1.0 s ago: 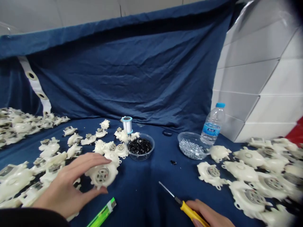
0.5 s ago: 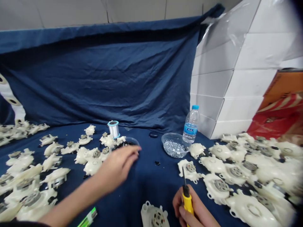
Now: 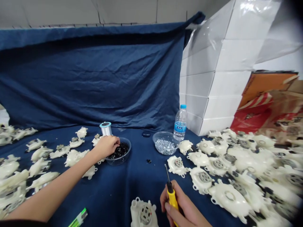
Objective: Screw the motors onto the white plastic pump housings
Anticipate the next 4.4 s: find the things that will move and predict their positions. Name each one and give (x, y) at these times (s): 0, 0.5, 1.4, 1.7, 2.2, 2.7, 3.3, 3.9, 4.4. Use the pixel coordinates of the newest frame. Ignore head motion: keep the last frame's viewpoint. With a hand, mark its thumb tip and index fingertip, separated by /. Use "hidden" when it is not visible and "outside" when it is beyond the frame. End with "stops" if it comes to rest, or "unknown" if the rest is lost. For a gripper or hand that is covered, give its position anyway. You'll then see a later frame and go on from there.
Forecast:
white plastic pump housing with motor: (144, 214) (144, 222) outside outside outside outside outside outside outside
yellow-handled screwdriver: (171, 195) (170, 199) (169, 214) (170, 212) (170, 214) (185, 168) (161, 136) (157, 165) (151, 191)
small black plastic part: hidden hidden (133, 205) (137, 216) (138, 221) outside outside stops
left hand: (121, 145)/(120, 142) (141, 193)/(148, 191) (138, 207)/(141, 206) (138, 206)/(140, 215) (138, 218)/(149, 219) outside outside outside/(141, 217) outside/(140, 223)
right hand: (162, 197)/(165, 204) (155, 215)/(159, 209) outside/(160, 225) outside/(164, 222) outside/(163, 223) (168, 178)/(170, 170) (156, 139)/(158, 138) (139, 189)/(159, 175) outside/(152, 201)

